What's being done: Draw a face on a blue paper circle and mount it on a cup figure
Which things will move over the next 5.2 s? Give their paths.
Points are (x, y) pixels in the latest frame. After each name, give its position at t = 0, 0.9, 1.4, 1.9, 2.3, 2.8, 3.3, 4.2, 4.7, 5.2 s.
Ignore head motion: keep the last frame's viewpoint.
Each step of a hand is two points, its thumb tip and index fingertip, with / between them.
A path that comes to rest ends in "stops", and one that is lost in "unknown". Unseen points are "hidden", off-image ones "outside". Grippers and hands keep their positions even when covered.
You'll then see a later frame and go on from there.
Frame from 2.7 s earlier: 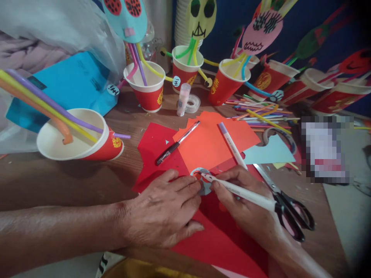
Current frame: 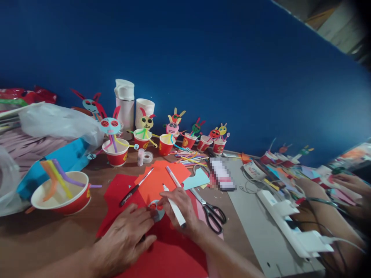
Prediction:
white marker pen: (174, 207) (185, 205) (181, 204) (170, 213) (169, 214) (169, 214) (171, 212) (182, 198) (177, 205) (187, 201)
left hand: (153, 234)/(157, 225) (157, 236)/(158, 224) (159, 239)/(156, 227) (159, 238)/(152, 232) (158, 242)/(151, 233) (154, 233)/(147, 227) (155, 237)/(148, 229) stops
right hand: (167, 206)/(161, 196) (170, 203)/(171, 204) (168, 205)/(169, 202) (162, 210)/(161, 203) (160, 210)/(159, 203) (160, 212)/(158, 204) (160, 210)/(161, 203) (170, 197)/(173, 202) (165, 204)/(167, 207) (173, 199)/(177, 203)

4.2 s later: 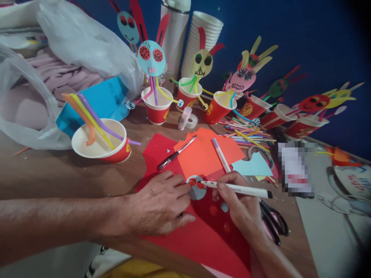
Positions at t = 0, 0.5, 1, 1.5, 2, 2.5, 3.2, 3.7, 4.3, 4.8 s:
white marker pen: (238, 189) (227, 193) (243, 194) (242, 194) (240, 194) (236, 195) (232, 195) (232, 193) (235, 193) (237, 195)
left hand: (195, 218)/(187, 203) (196, 217)/(189, 202) (195, 217)/(187, 203) (200, 213)/(200, 194) (201, 211)/(196, 196) (200, 212)/(194, 197) (200, 212)/(194, 197) (200, 212)/(195, 196) stops
right hand: (220, 181)/(220, 186) (209, 186)/(211, 190) (220, 183)/(225, 189) (218, 184)/(223, 189) (217, 184)/(222, 190) (213, 184)/(218, 190) (213, 185)/(216, 190) (213, 184)/(217, 189) (216, 183)/(220, 189) (219, 186)/(223, 192)

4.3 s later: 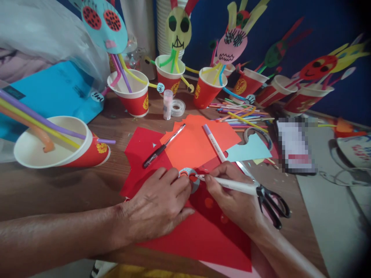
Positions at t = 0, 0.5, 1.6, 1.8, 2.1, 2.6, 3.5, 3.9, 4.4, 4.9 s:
white marker pen: (229, 184) (232, 186) (239, 186) (237, 185) (230, 184) (221, 188) (219, 189) (218, 189) (219, 189) (219, 186)
left hand: (193, 208)/(189, 189) (194, 209)/(190, 189) (193, 210)/(189, 194) (193, 213)/(190, 194) (191, 216)/(187, 197) (192, 220)/(186, 197) stops
right hand: (208, 175)/(213, 181) (211, 177)/(216, 184) (213, 175)/(218, 178) (212, 175)/(216, 177) (208, 176)/(211, 173) (199, 179)/(202, 183) (195, 181)/(201, 185) (195, 181)/(200, 185) (197, 181)/(202, 187) (198, 179)/(201, 184)

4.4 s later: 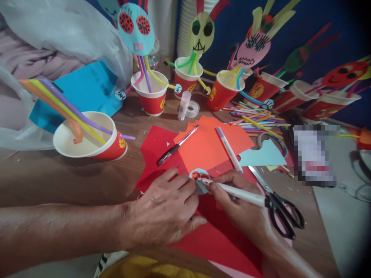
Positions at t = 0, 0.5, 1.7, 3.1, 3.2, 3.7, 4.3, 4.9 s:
white marker pen: (234, 191) (234, 189) (235, 190) (245, 192) (253, 190) (262, 184) (245, 186) (243, 188)
right hand: (211, 182)/(215, 188) (212, 180)/(215, 185) (212, 180)/(215, 186) (220, 181)/(223, 184) (225, 180)/(227, 180) (236, 175)/(239, 167) (223, 180)/(227, 186) (220, 181)/(224, 187)

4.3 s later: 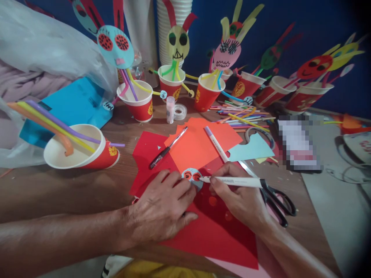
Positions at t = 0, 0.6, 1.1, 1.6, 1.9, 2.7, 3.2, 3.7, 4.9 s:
white marker pen: (232, 181) (231, 182) (231, 185) (233, 182) (231, 183) (233, 184) (241, 181) (256, 169) (274, 165)
left hand: (196, 213)/(195, 192) (196, 213)/(193, 195) (196, 214)/(193, 195) (197, 214)/(194, 195) (196, 213)/(192, 196) (197, 213)/(193, 195) (198, 214)/(193, 195) (194, 216)/(195, 194) (177, 191)/(182, 191)
right hand: (212, 177)/(216, 182) (209, 178)/(214, 183) (209, 179)/(214, 185) (211, 176)/(215, 181) (208, 177)/(213, 182) (209, 178)/(214, 184) (215, 176)/(219, 180) (233, 161)/(234, 158) (249, 155)/(250, 153)

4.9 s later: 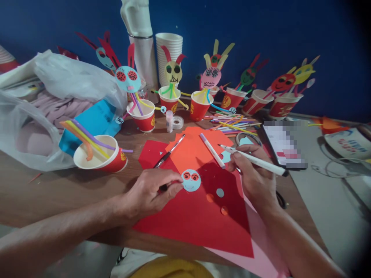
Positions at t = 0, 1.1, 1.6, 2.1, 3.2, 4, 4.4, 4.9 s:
white marker pen: (253, 160) (223, 176) (231, 179) (238, 177) (222, 187) stops
black marker cap: (163, 188) (172, 175) (172, 182) (171, 202) (174, 206) stops
left hand: (178, 185)/(182, 185) (172, 174)/(183, 171) (171, 183)/(184, 183) (172, 200)/(174, 204) (174, 204)/(179, 208) (173, 203)/(177, 209) stops
right hand: (234, 153)/(235, 152) (223, 177)/(217, 172) (223, 178)/(218, 169) (218, 174)/(221, 174) (204, 184)/(208, 188) stops

